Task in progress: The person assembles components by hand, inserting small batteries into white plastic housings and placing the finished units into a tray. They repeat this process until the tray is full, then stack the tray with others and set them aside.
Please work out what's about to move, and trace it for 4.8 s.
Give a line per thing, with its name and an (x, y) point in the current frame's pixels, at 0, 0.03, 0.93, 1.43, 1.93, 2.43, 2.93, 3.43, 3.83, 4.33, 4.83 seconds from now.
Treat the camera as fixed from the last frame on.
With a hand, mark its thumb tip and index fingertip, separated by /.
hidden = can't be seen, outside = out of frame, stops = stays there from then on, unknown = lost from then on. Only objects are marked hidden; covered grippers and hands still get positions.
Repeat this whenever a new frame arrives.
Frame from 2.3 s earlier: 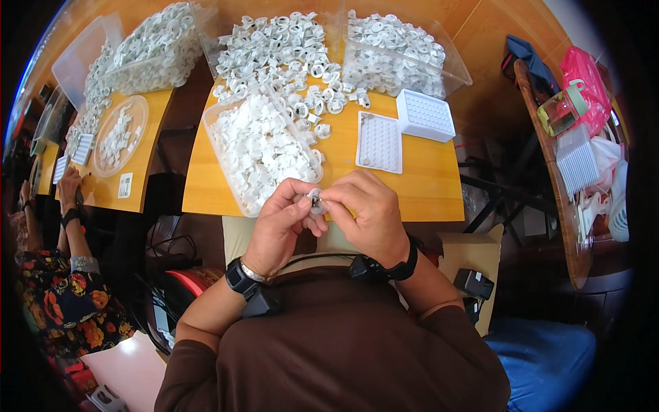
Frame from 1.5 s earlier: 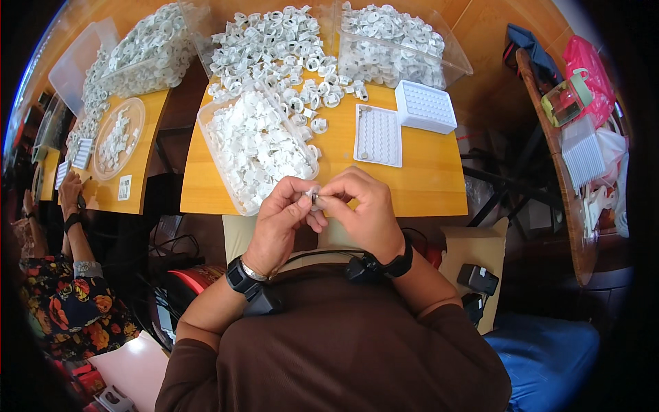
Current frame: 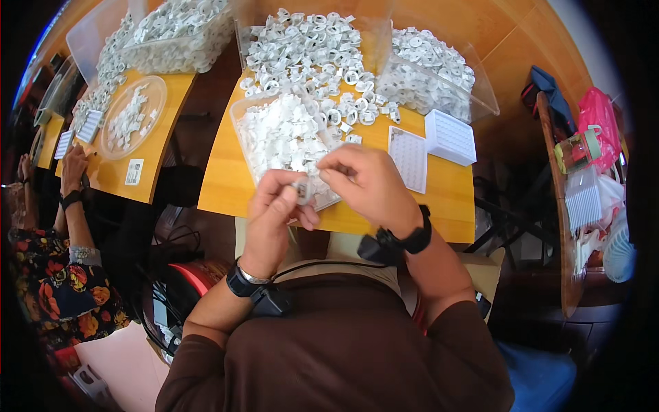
round white plastic housing: (303, 190) (297, 187) (309, 191) (332, 204) (332, 205) (331, 208) (349, 208) (354, 209) (352, 214) (357, 207) (349, 209)
small white plastic cover: hidden hidden (333, 161) (343, 195) (337, 201) (335, 201) (353, 201) hidden hidden hidden hidden
left hand: (298, 193)/(309, 186) (287, 187)/(301, 180) (291, 184)/(310, 181) (316, 196)/(335, 193) (317, 197)/(334, 194) (320, 198)/(334, 196) (334, 194)/(351, 196) (339, 199)/(354, 197) (339, 203)/(354, 202) (351, 210)/(360, 198) (350, 217)/(357, 199)
right hand: (326, 182)/(329, 178) (325, 173)/(327, 167) (340, 167)/(329, 161) (350, 199)/(346, 190) (345, 204)/(347, 206) (340, 213)/(346, 211) (357, 212)/(363, 209) (368, 205)/(377, 204) (364, 212)/(371, 210) (366, 206)/(373, 199) (356, 210)/(366, 207)

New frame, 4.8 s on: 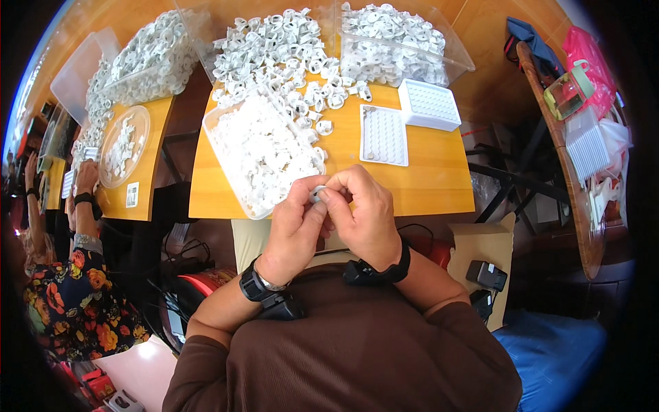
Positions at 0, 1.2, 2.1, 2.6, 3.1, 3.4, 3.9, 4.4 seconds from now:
round white plastic housing: (318, 194) (334, 197) (310, 204) hidden hidden hidden hidden hidden
round white plastic housing: (324, 128) (324, 128) (324, 128) (324, 128) (324, 128) (322, 125) (309, 164) (302, 184)
left hand: (322, 202)/(327, 182) (322, 212)/(333, 179) (303, 210)/(318, 190) (300, 203)/(299, 167) (301, 205)/(308, 177) (299, 206)/(307, 180) (297, 181)/(310, 155) (291, 179)/(313, 170)
right hand: (324, 193)/(333, 188) (336, 201)/(343, 191) (324, 203)/(317, 194) (408, 49)/(400, 39) (348, 110)/(347, 107) (329, 128)/(332, 122) (328, 149)/(323, 170) (320, 168)/(315, 175)

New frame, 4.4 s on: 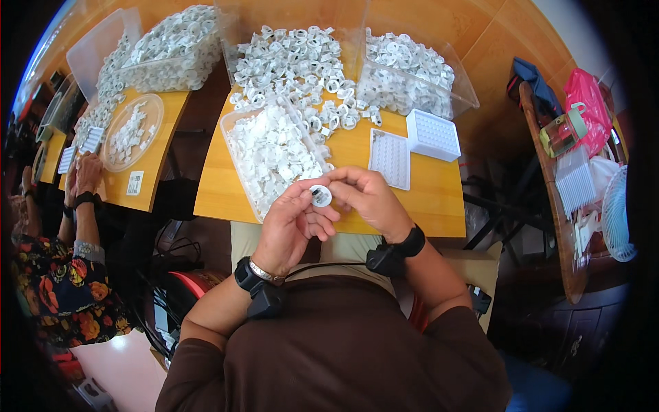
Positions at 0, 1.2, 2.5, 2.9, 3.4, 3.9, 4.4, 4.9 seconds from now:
round white plastic housing: (320, 196) (329, 202) (326, 205) (330, 203) (334, 201) (335, 204) (338, 214) (335, 207)
left hand: (305, 190)/(325, 184) (309, 202)/(319, 198) (308, 204)/(318, 200) unknown
right hand: (333, 183)/(326, 189) (373, 141)/(375, 141) (371, 145)/(370, 139) (370, 145)/(368, 140) (383, 142)/(382, 138) (340, 205)/(343, 199) (339, 213)/(347, 205) (384, 152)/(384, 147)

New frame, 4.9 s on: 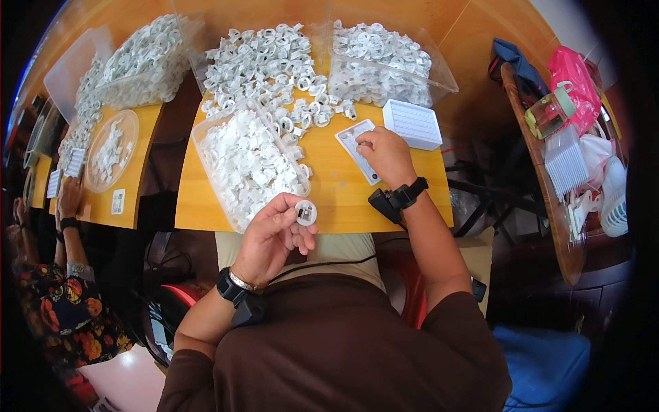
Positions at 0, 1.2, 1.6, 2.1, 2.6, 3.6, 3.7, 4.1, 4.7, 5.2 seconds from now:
round white plastic housing: (305, 212) (305, 213) (307, 215) (312, 215) (309, 214) (233, 195) (234, 195) (254, 201) (269, 201) (276, 203)
small white plastic cover: hidden hidden hidden hidden hidden hidden hidden (279, 181) (289, 189) (286, 195)
left hand: (290, 208)/(305, 208) (296, 213)/(306, 206) (305, 219)/(313, 212) (302, 218)/(313, 207) (300, 217)/(309, 208) (215, 198)/(229, 187) (216, 198)/(231, 187) (234, 202)/(252, 191) (251, 199)/(268, 193) (260, 201)/(276, 195)
right hand: (362, 146)/(362, 141) (324, 213)/(320, 209) (322, 222)/(323, 218) (319, 216)/(322, 213) (314, 214)/(318, 216) (279, 183)/(282, 181) (277, 181)/(280, 178) (284, 179)/(279, 178) (298, 191)/(296, 181) (295, 190)/(294, 187)

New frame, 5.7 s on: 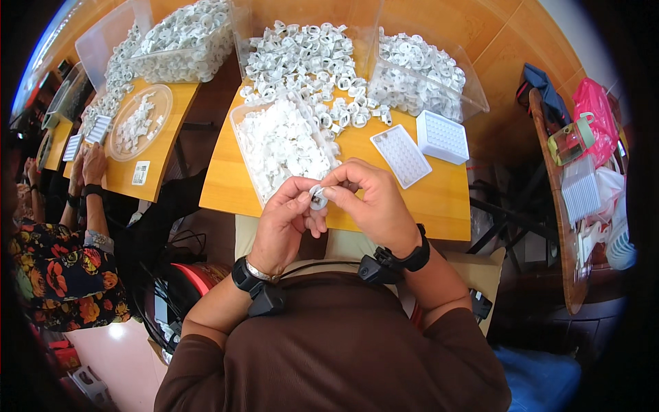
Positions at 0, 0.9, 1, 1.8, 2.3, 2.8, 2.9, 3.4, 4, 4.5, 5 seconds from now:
round white plastic housing: (317, 197) (319, 201) (319, 201) (322, 197) (327, 193) (329, 194) (327, 194) (336, 194) (330, 196) (326, 186) (327, 171)
left hand: (304, 190)/(320, 190) (307, 193)/(321, 193) (308, 194)/(322, 193) (305, 192)/(323, 185) (323, 207)/(330, 178) (324, 215)/(331, 179) (322, 213)/(329, 178) (327, 215)/(332, 179) (327, 209)/(334, 183) (316, 189)/(329, 182) (321, 174)/(334, 167)
right hand: (330, 190)/(329, 187) (329, 195)/(329, 193) (329, 195)/(329, 193) (323, 201)/(330, 187) (336, 193)/(337, 186) (336, 193)/(335, 186) (336, 193)/(334, 184) (342, 199)/(342, 186) (340, 198)/(341, 190) (332, 191)/(339, 181) (343, 174)/(342, 169)

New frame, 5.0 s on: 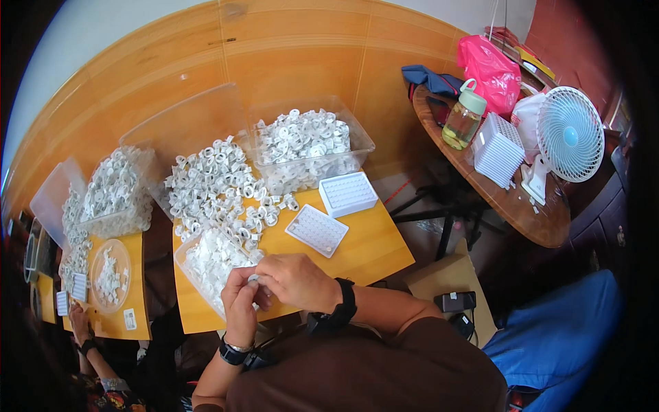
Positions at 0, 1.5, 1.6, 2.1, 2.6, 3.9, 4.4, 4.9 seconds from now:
round white plastic housing: hidden (268, 244) (265, 257) (259, 271) (263, 279) (253, 293) (254, 292) (264, 290)
left hand: (252, 283)/(259, 273) (252, 277)/(252, 255) (251, 271)/(252, 250) (248, 274)/(258, 260) (253, 280)/(265, 270) (237, 292)/(257, 286) (239, 290)/(260, 281) (248, 289)/(266, 283)
right hand: (265, 278)/(262, 275) (274, 254)/(273, 236) (268, 269)/(268, 252) (265, 282)/(258, 265) (267, 288)/(253, 269) (311, 255)/(310, 244) (335, 244)/(336, 246) (283, 282)/(282, 277)

